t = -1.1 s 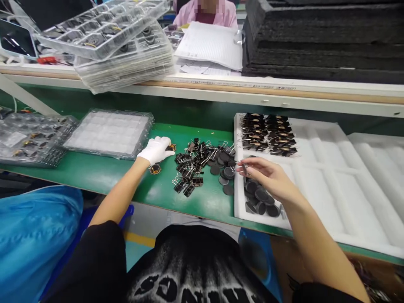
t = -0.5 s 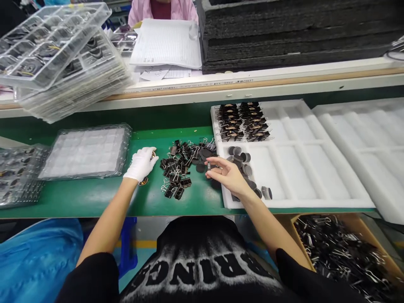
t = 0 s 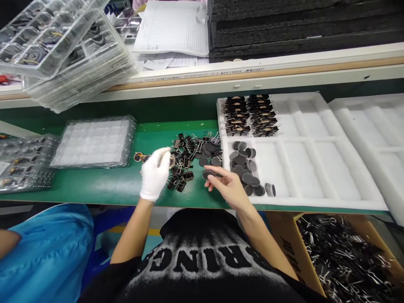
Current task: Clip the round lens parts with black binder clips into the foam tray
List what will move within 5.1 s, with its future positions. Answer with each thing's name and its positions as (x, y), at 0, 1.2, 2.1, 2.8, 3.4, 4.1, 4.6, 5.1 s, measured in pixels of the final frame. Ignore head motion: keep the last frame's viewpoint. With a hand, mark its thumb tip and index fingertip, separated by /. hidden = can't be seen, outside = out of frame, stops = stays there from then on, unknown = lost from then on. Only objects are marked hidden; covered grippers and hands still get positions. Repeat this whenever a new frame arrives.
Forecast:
gold round lens case: (171, 161) (201, 181) (215, 189) (222, 184) (217, 180) (215, 182) (204, 186) (208, 179)
dark round disc: (210, 174) (204, 181) (215, 187) (223, 183) (218, 178) (217, 183) (205, 188) (208, 179)
black binder clip: hidden hidden hidden hidden hidden (208, 170) (203, 176) (192, 176)
left hand: (169, 154)/(169, 148) (196, 180)/(203, 171) (216, 177)/(217, 174) (217, 166)/(215, 157) (207, 159)/(208, 153) (210, 158)/(206, 169) (197, 169)/(198, 172) (183, 159)/(187, 168)
right hand: (206, 175)/(204, 167) (204, 183)/(205, 180) (217, 188)/(217, 181) (224, 183)/(226, 178) (219, 179)/(221, 174) (218, 183)/(218, 176) (205, 190)/(206, 183) (209, 180)/(212, 175)

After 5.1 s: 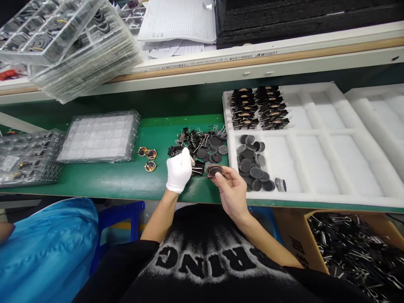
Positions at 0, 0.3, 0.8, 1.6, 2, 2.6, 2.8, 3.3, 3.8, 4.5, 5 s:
gold round lens case: (215, 172) (210, 173) (218, 170) (250, 172) (246, 175) (218, 189) (224, 187) (225, 187) (241, 179) (249, 160) (237, 171)
dark round disc: (215, 172) (210, 172) (218, 169) (251, 171) (247, 174) (218, 190) (224, 187) (225, 189) (242, 182) (248, 162) (236, 173)
black binder clip: (198, 169) (201, 171) (211, 168) (241, 175) (238, 179) (232, 183) (230, 184) (231, 189) (251, 184) (256, 174) (243, 183)
black binder clip: hidden hidden hidden hidden (222, 133) (212, 176) (210, 170) (215, 186) (227, 178) (243, 152) (234, 168)
left hand: (189, 151)/(192, 162) (189, 155)/(190, 154) (202, 153)/(200, 166) (228, 125)/(221, 124) (230, 130)/(217, 139) (209, 181)/(192, 178) (206, 172)/(187, 175) (211, 184)/(191, 182) (216, 177)/(209, 181) (251, 164)/(247, 173) (242, 150)/(221, 166)
right hand: (217, 172)/(219, 168) (210, 174)/(213, 169) (218, 170)/(220, 166) (251, 168)/(247, 165) (244, 171)/(241, 166) (211, 191)/(211, 184) (219, 187)/(217, 179) (215, 193)/(213, 175) (237, 184)/(230, 172) (260, 164)/(252, 152) (239, 173)/(236, 162)

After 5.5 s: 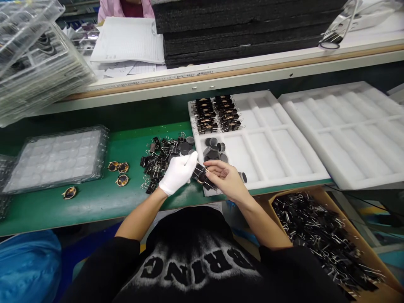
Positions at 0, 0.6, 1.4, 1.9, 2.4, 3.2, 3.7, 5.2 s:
gold round lens case: (205, 175) (206, 177) (201, 179) (199, 178) (184, 191) (173, 193) (184, 181) (184, 182)
dark round disc: (204, 177) (205, 179) (201, 181) (199, 179) (185, 193) (175, 194) (186, 182) (185, 183)
black binder clip: (208, 183) (211, 184) (207, 188) (204, 185) hidden hidden (190, 186) hidden
black binder clip: (199, 172) (199, 174) (191, 174) (186, 173) (183, 180) (170, 182) (178, 175) (180, 175)
left hand: (197, 153)/(197, 170) (197, 157)/(186, 176) (187, 153)/(187, 172) (180, 160)/(181, 173) (172, 170)/(180, 177) (150, 155)/(173, 169) (168, 141)/(179, 161) (170, 143)/(179, 162)
right hand: (204, 173)/(203, 166) (204, 175)/(203, 168) (201, 177)/(199, 172) (197, 176)/(198, 172) (183, 190)/(186, 186) (176, 190)/(179, 187) (183, 181)/(193, 171) (180, 181)/(195, 162)

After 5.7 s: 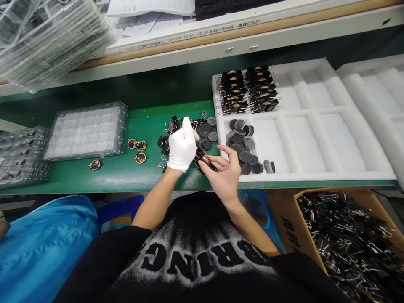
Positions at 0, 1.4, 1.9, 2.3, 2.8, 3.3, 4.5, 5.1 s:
gold round lens case: (205, 161) (293, 85) (289, 70) (287, 62) (278, 68) stops
dark round disc: (204, 162) (291, 92) hidden hidden hidden hidden hidden hidden
black binder clip: hidden (307, 83) (299, 67) (295, 59) (285, 66) stops
black binder clip: (199, 155) (279, 89) (278, 74) (278, 66) (271, 70) stops
gold round lens case: (141, 157) (141, 157) (141, 157) (141, 157) (141, 157) (141, 161) (181, 169) (191, 172)
dark round disc: hidden hidden hidden hidden hidden hidden (182, 168) (192, 172)
left hand: (188, 118)/(198, 142) (185, 176)/(193, 171) (193, 181)/(199, 176) (194, 179)/(199, 175) (169, 174)/(173, 169) (148, 159)/(136, 153) (189, 175)/(175, 150) (178, 170)/(179, 159)
right hand: (200, 161)/(215, 147) (288, 95)/(281, 89) unknown

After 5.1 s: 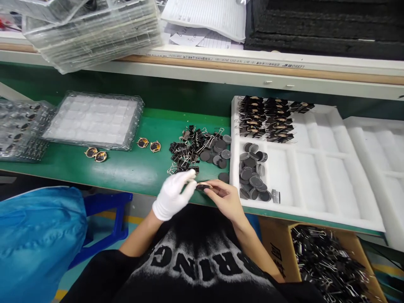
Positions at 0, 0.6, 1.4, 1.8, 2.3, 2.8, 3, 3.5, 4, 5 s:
gold round lens case: (204, 186) (207, 187) (206, 188) (219, 181) (216, 184) (237, 179) (220, 180) (208, 192) (221, 187) (239, 177)
dark round disc: (204, 187) (207, 188) (206, 189) (218, 182) (214, 183) (233, 178) (218, 178) (206, 191) (217, 184) (231, 178)
black binder clip: hidden (173, 175) (201, 176) (199, 181) (205, 187) (236, 186) (218, 187) (207, 204) (231, 191) (250, 181)
black binder clip: hidden hidden hidden hidden hidden (176, 178) (181, 179) (197, 182) (194, 182) (225, 175)
left hand: (191, 182)/(193, 171) (176, 160)/(166, 172) (195, 182)/(186, 185) (192, 186)/(181, 192) (196, 189)/(181, 194) (177, 171)/(163, 175) (171, 173)/(159, 184) (193, 190)/(182, 188) (189, 186)/(184, 187) (220, 177)/(211, 173)
right hand: (205, 189)/(203, 184) (208, 188)/(206, 184) (207, 188)/(205, 182) (218, 183)/(215, 177) (213, 184)/(210, 179) (237, 171)/(229, 174) (219, 175)/(214, 178) (206, 191)/(198, 190) (213, 186)/(212, 182) (231, 182)/(224, 171)

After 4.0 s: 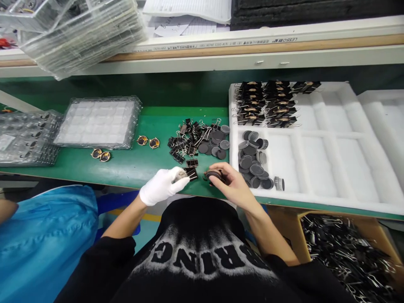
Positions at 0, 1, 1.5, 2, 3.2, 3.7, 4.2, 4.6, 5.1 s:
gold round lens case: (213, 175) (231, 163) (281, 149) (336, 79) (304, 88) stops
dark round disc: (213, 174) (227, 167) (250, 161) hidden hidden hidden hidden hidden hidden
black binder clip: (224, 178) (241, 165) (289, 145) (345, 80) (312, 86) stops
black binder clip: (191, 173) (220, 164) (262, 157) (320, 83) (295, 90) stops
gold round lens case: (154, 143) (154, 143) (154, 143) (154, 143) (154, 144) (163, 140) (202, 161) (205, 167) (207, 174)
dark round disc: hidden hidden hidden hidden (279, 182) (286, 160) (204, 162) (206, 168) (208, 173)
left hand: (188, 178)/(183, 180) (217, 166)/(208, 164) (230, 155)/(231, 177) unknown
right hand: (210, 176)/(209, 172) (227, 171)/(219, 160) (262, 164)/(258, 154) (326, 84)/(331, 85) (274, 180)/(273, 178) (284, 163)/(286, 163) (214, 172)/(205, 163) (210, 174)/(207, 166) (209, 171)/(208, 166)

